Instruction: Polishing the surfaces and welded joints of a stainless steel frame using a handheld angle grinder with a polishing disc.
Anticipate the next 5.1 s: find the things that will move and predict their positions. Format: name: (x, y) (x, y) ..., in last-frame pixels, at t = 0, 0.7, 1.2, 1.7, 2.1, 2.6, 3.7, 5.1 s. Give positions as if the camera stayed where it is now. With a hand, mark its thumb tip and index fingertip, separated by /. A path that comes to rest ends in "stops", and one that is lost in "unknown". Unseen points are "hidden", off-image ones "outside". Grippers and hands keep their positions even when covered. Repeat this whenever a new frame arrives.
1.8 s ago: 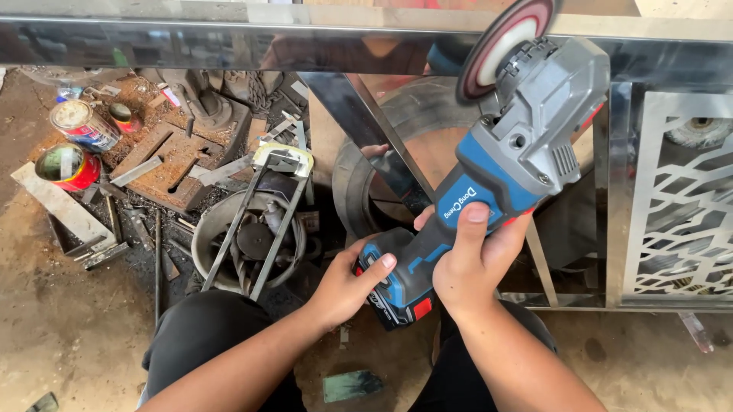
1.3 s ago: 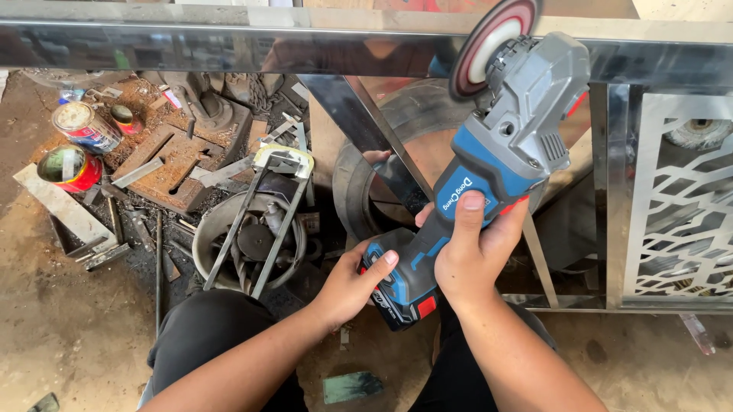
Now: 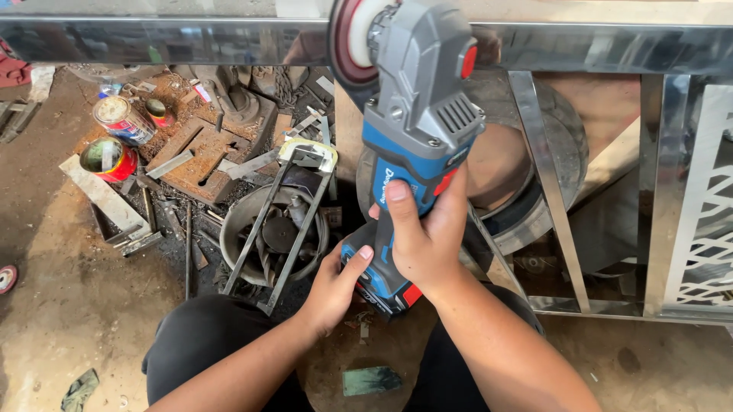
blue and grey cordless angle grinder: (408, 160) (459, 164) (489, 170) (431, 172) (404, 171) (441, 168) (500, 174) (430, 166)
left hand: (370, 245)/(367, 232) (387, 249)/(393, 239) (406, 249)/(394, 235) (388, 244)/(384, 240) (380, 246)/(380, 240) (390, 248)/(388, 237) (417, 243)/(413, 239) (388, 243)/(382, 243)
right hand: (398, 182)/(417, 140) (444, 181)/(454, 133) (481, 195)/(501, 152) (421, 194)/(445, 148) (390, 192)/(416, 152) (425, 180)/(439, 142) (488, 196)/(513, 154) (416, 187)/(452, 143)

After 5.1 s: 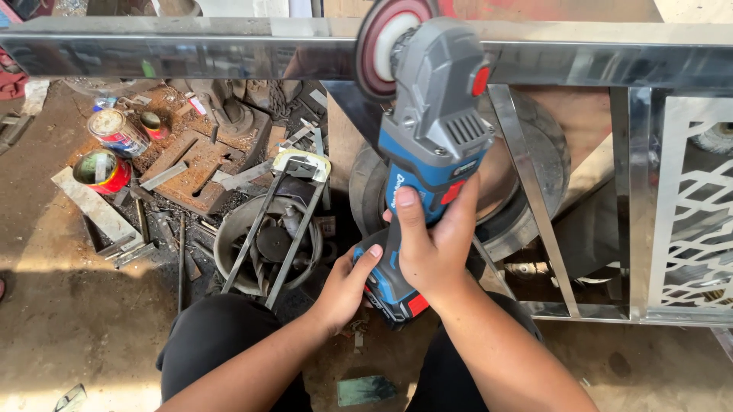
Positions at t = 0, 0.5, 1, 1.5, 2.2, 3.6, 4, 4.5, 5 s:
blue and grey cordless angle grinder: (420, 172) (384, 176) (456, 173) (488, 176) (421, 176) (493, 195) (508, 194) (494, 186) (479, 188)
left hand: (381, 247)/(375, 248) (368, 244)/(367, 246) (397, 247)/(394, 245) (419, 250)/(406, 245) (391, 247)/(389, 245) (403, 264)/(410, 267) (422, 253)/(432, 270) (422, 263)/(426, 273) (423, 301)/(423, 279)
right hand: (407, 190)/(439, 149) (369, 191)/(402, 160) (445, 186)/(468, 155) (479, 194)/(505, 157) (408, 192)/(447, 147) (511, 260)/(478, 163) (531, 233)/(477, 177) (497, 204)/(467, 188) (501, 200)/(452, 195)

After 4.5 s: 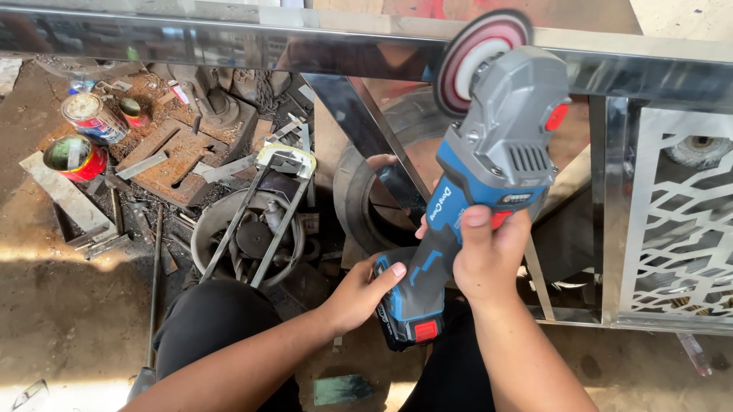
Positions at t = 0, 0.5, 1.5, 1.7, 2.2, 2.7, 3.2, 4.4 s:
blue and grey cordless angle grinder: (474, 191) (459, 192) (401, 192) (391, 189) (374, 187) (340, 187) (357, 210) (596, 229)
left hand: (401, 266)/(406, 275) (400, 304)/(403, 281) (363, 311)/(367, 288) (355, 309)/(360, 285) (341, 310)/(346, 284) (331, 313)/(335, 283) (343, 321)/(332, 280) (546, 338)/(524, 262)
right hand: (474, 210)/(447, 192) (478, 206)/(431, 198) (420, 201)/(378, 213) (407, 199)/(366, 203) (384, 194)/(358, 219) (346, 200)/(332, 207) (340, 236)/(362, 179) (649, 235)/(589, 219)

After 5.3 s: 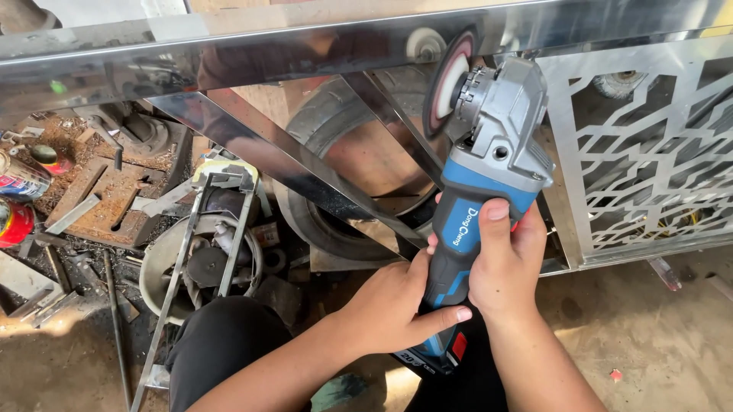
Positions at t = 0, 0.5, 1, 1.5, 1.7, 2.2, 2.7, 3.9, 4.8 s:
blue and grey cordless angle grinder: (479, 203) (451, 206) (485, 198) (438, 209) (429, 211) (485, 200) (421, 211) (396, 216) (452, 204)
left hand: (465, 317)/(438, 239) (456, 315)/(427, 266) (469, 313)/(441, 241) (448, 313)/(416, 268) (442, 314)/(412, 261) (470, 314)/(440, 247) (437, 317)/(400, 253) (421, 316)/(389, 264) (446, 318)/(411, 245)
right hand: (494, 199)/(465, 191) (465, 208)/(444, 190) (505, 197)/(465, 190) (449, 209)/(428, 192) (438, 212)/(422, 188) (505, 200)/(459, 196) (429, 213)/(415, 193) (398, 219)/(387, 206) (460, 204)/(429, 195)

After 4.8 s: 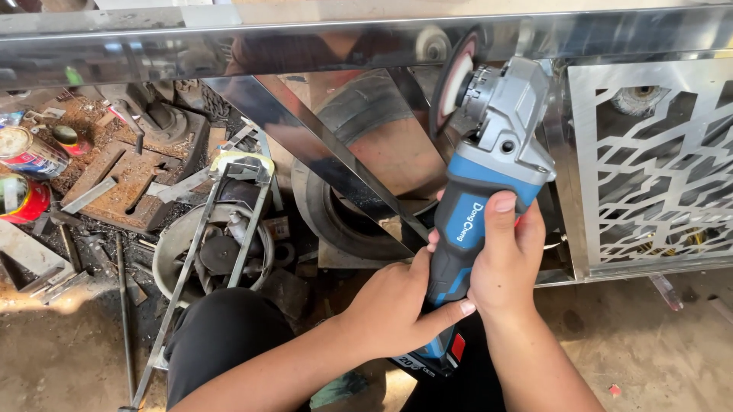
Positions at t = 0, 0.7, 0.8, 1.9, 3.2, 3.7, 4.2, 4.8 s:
blue and grey cordless angle grinder: (483, 198) (404, 207) (399, 206) (454, 200) (444, 199) (417, 202) (370, 204) (423, 191)
left hand: (469, 308)/(435, 240) (424, 310)/(392, 258) (419, 310)/(393, 269) (451, 310)/(417, 263) (444, 308)/(413, 267) (430, 305)/(400, 257) (400, 304)/(373, 262) (421, 301)/(394, 230)
right hand: (501, 194)/(463, 188) (418, 202)/(404, 184) (410, 202)/(398, 185) (468, 199)/(440, 189) (456, 200)/(433, 187) (425, 201)/(408, 184) (377, 204)/(370, 183) (426, 192)/(410, 180)

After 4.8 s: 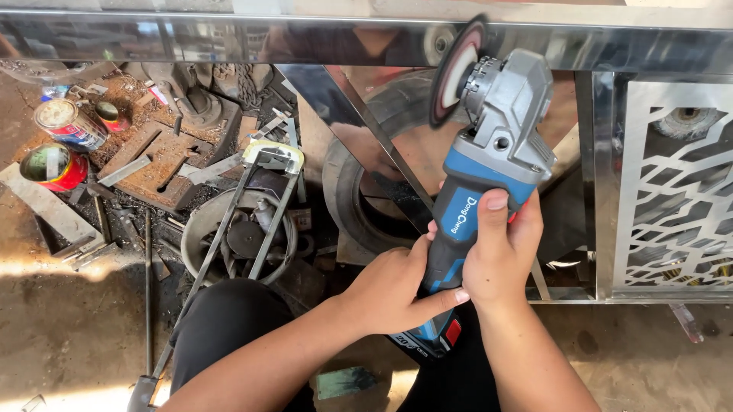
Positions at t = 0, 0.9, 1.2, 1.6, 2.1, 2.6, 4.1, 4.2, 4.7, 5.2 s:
blue and grey cordless angle grinder: (479, 191) (401, 192) (430, 183) (435, 185) (389, 193) (442, 196) (412, 189) (428, 186) (407, 193) (380, 192)
left hand: (464, 299)/(437, 228) (420, 290)/(384, 231) (426, 284)/(399, 240) (432, 284)/(403, 239) (415, 288)/(389, 243) (449, 295)/(416, 234) (420, 282)/(390, 238) (425, 283)/(398, 240) (424, 285)/(394, 241) (411, 282)/(386, 232)
right hand: (494, 190)/(468, 179) (412, 190)/(409, 170) (416, 188)/(417, 162) (420, 188)/(417, 162) (399, 192)/(397, 165) (457, 195)/(450, 181) (423, 191)/(426, 164) (438, 190)/(435, 165) (416, 191)/(422, 164) (390, 190)/(392, 154)

